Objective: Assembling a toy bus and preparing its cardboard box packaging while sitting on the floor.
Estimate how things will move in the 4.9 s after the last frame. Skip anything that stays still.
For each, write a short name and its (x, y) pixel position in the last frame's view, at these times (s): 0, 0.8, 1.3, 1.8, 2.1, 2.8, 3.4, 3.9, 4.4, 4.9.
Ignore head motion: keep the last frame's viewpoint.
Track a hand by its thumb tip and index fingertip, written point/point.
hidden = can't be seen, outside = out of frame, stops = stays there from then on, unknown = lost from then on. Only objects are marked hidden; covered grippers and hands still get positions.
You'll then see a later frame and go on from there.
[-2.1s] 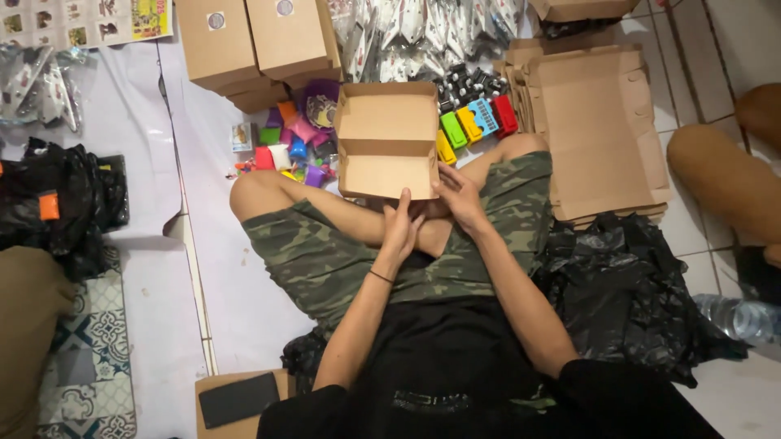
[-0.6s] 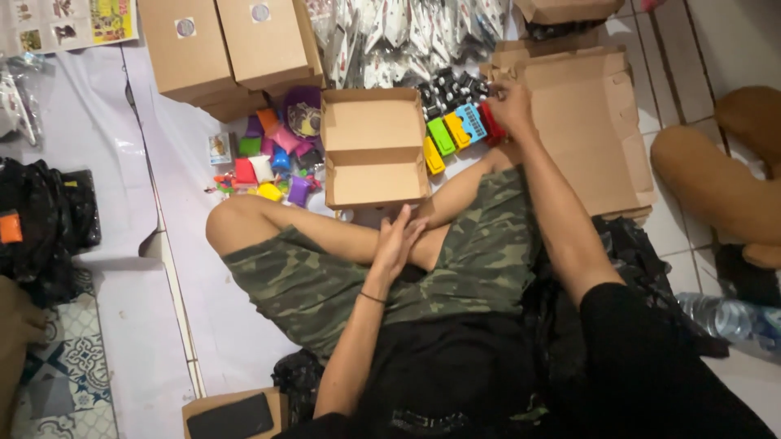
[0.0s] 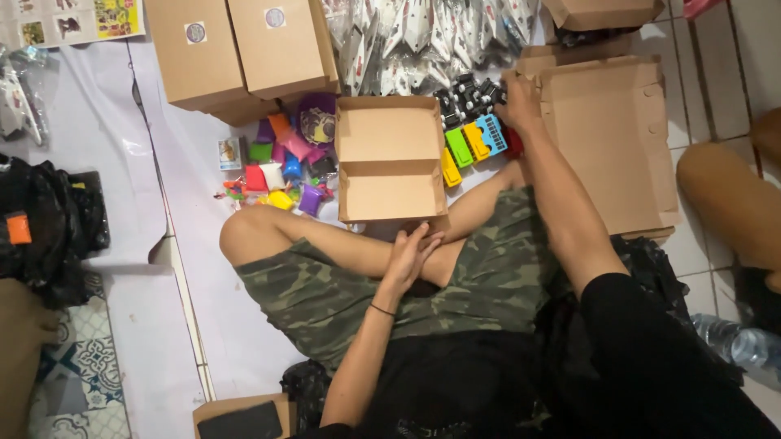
open cardboard box: (389, 161) (392, 161) (391, 162) (394, 173) (394, 189) (394, 189) (395, 179) (383, 165) (356, 184) (356, 190)
black toy chassis with white wheels: hidden hidden hidden (500, 122) (454, 252) (418, 245) (414, 246) (379, 223) (365, 263) (367, 267)
blue toy bus shell: (492, 133) (492, 133) (492, 133) (492, 133) (492, 133) (492, 133) (492, 133) (489, 140) (508, 138) (503, 160)
left hand: (427, 225)/(423, 227) (427, 223)/(420, 224) (430, 221)/(421, 221) (437, 231)/(416, 229) (456, 242)/(454, 233) (429, 232)/(425, 233) (429, 242)/(416, 232) (392, 214)/(385, 210) (373, 244)/(370, 248) (378, 242)/(373, 251)
right hand: (500, 106)/(502, 80) (485, 98)/(501, 86) (463, 106)/(489, 90) (470, 127)/(489, 121) (437, 256)/(448, 241) (505, 145)/(513, 122) (521, 140)/(531, 123) (495, 166)/(487, 117) (512, 155)/(497, 113) (494, 147)/(477, 117)

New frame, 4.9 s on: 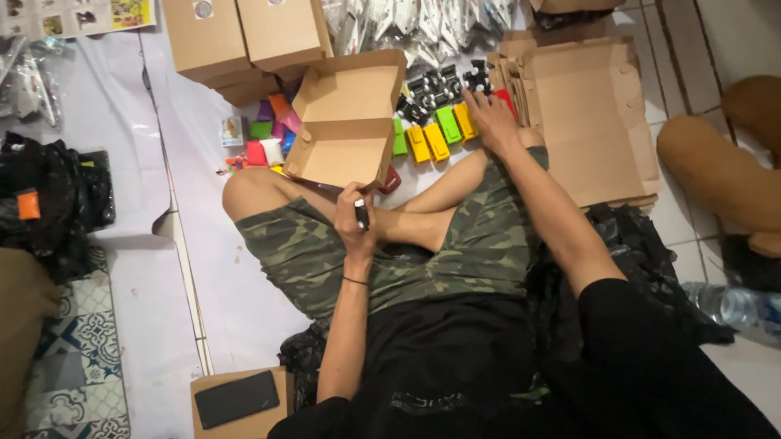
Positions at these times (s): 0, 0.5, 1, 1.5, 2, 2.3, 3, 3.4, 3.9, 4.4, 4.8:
black toy chassis with white wheels: (361, 215) (362, 212) (383, 205) (384, 204) (405, 194) (401, 186) (385, 187) (391, 189) (388, 185) (376, 184) (377, 184)
green toy bus shell: (398, 137) (398, 137) (401, 145) (405, 152) (483, 140) (491, 161) (466, 205) (468, 224) (469, 212) (463, 222) (448, 229)
blue toy bus shell: (484, 108) (476, 123) stops
left hand: (371, 191)/(366, 199) (368, 188)/(365, 195) (386, 187)/(384, 191) (388, 193)/(386, 191) (424, 191)/(412, 187) (426, 198)/(405, 156) (398, 204)/(377, 144) (405, 208)/(378, 138) (400, 206)/(366, 135) (377, 184)/(374, 148) (375, 183)/(366, 161)
right hand: (482, 120)/(464, 90) (419, 159)/(406, 103) (413, 165)/(398, 130) (411, 167)/(399, 128) (474, 172)/(495, 104) (487, 196)/(505, 119) (533, 192)/(456, 159) (500, 259)/(453, 165) (464, 213)/(454, 163) (507, 195)/(459, 153) (434, 211)/(436, 180)

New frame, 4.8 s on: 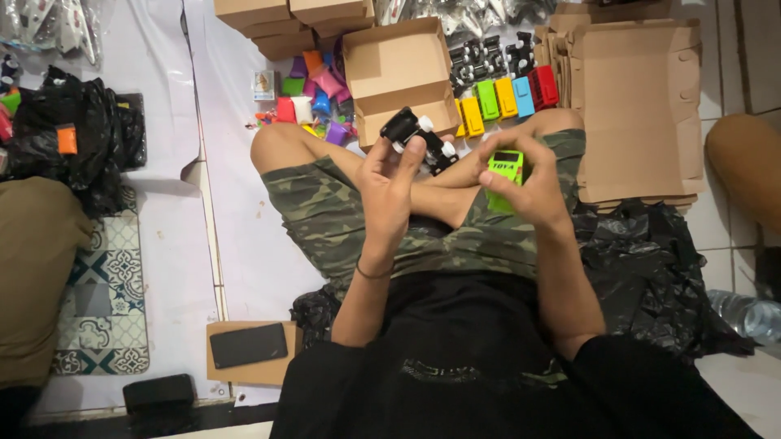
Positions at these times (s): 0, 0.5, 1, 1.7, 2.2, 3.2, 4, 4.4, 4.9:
black toy chassis with white wheels: (419, 140) (426, 154) (430, 153) (436, 152) (442, 145) (447, 151) (446, 149) (447, 148) (453, 152)
green toy bus shell: (504, 178) (484, 179) (480, 177) (475, 186) (493, 163) (486, 174) (493, 173) (488, 177) (491, 168)
left hand: (417, 139)/(410, 115) (424, 149)/(422, 146) (429, 139)/(428, 143) (435, 137)/(432, 142) (448, 140)/(435, 112) (455, 151)/(428, 108) (456, 150)/(426, 107) (457, 150)/(426, 106) (459, 153)/(445, 128)
right hand: (472, 177)/(478, 145) (445, 179)/(448, 160) (441, 188)/(444, 158) (468, 156)/(446, 164) (463, 149)/(467, 120) (476, 128)/(462, 153) (465, 152)/(464, 143) (458, 153)/(455, 158) (467, 144)/(468, 132)

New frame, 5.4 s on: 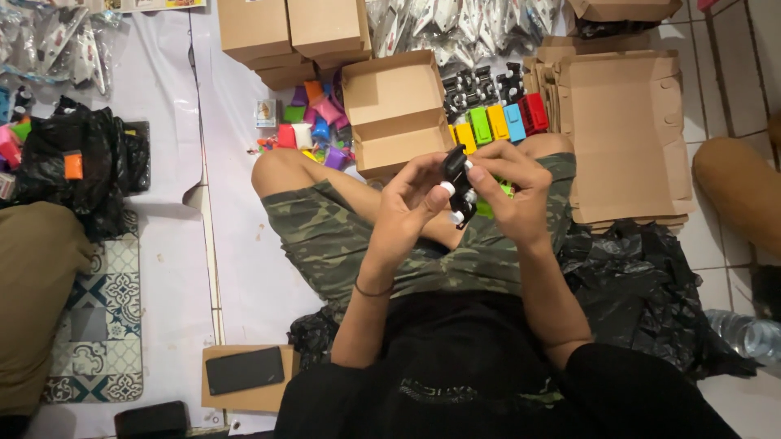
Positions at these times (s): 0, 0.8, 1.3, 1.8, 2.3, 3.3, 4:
black toy chassis with white wheels: (459, 187) (453, 187) (458, 190) (444, 156) (440, 148) (437, 140) (435, 141)
green toy bus shell: (494, 199) (490, 201) (489, 202) (490, 181) (473, 201) (468, 195) (470, 194)
left hand: (449, 189)/(449, 154) (464, 213)/(447, 158) (457, 211)/(451, 162) (442, 193)/(427, 166) (427, 186)/(380, 162) (428, 180)/(390, 167) (428, 178)/(388, 166)
right hand: (466, 165)/(461, 162) (445, 205)/(458, 165) (444, 206)/(461, 166) (454, 161)/(466, 145) (448, 164)/(449, 187) (435, 182)/(445, 169) (446, 173)/(448, 165)

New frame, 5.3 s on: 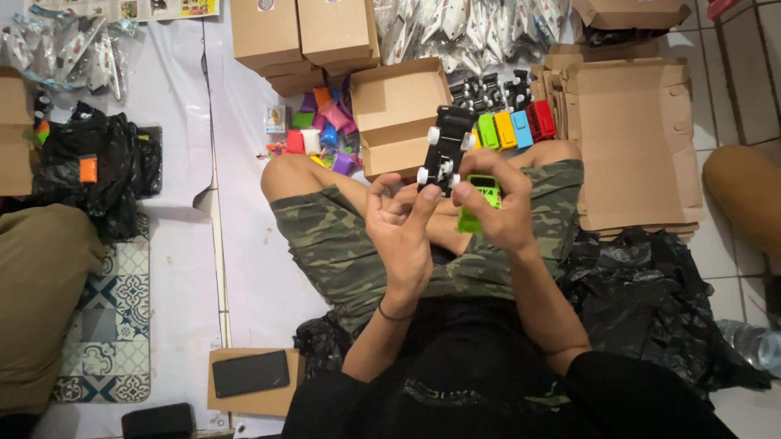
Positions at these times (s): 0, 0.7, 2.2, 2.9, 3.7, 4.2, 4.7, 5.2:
right hand: (452, 181)/(453, 176) (445, 188)/(451, 167) (453, 177)/(452, 176) (460, 179)/(451, 187) (455, 184)/(456, 177) (456, 175)/(452, 198) (468, 167)/(452, 193) (457, 180)/(449, 181)

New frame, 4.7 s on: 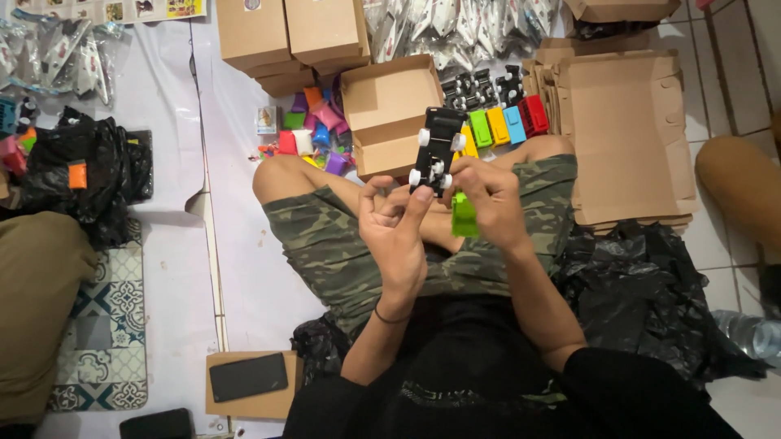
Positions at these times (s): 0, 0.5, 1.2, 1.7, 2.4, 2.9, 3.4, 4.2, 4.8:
black toy chassis with white wheels: (437, 151) (435, 152) (441, 153) (444, 154) (451, 160) (483, 171) (470, 161) (452, 178) (440, 180)
green toy bus shell: (465, 211) (470, 211) (479, 205) (477, 204) (477, 209) (473, 224) (504, 201) (479, 215) (489, 204)
left hand: (428, 187)/(391, 178) (427, 189)/(389, 180) (433, 191)/(387, 179) (434, 192)/(390, 182) (444, 199)/(393, 184) (472, 199)/(427, 192) (446, 201)/(442, 210) (449, 186)/(428, 147) (433, 183)/(418, 150)
right hand: (458, 166)/(443, 192) (447, 179)/(441, 180) (446, 190)/(450, 170) (448, 188)/(454, 179) (456, 193)/(454, 169) (474, 167)/(438, 177) (484, 196)/(482, 162) (480, 174)/(473, 195) (459, 181)/(463, 177)

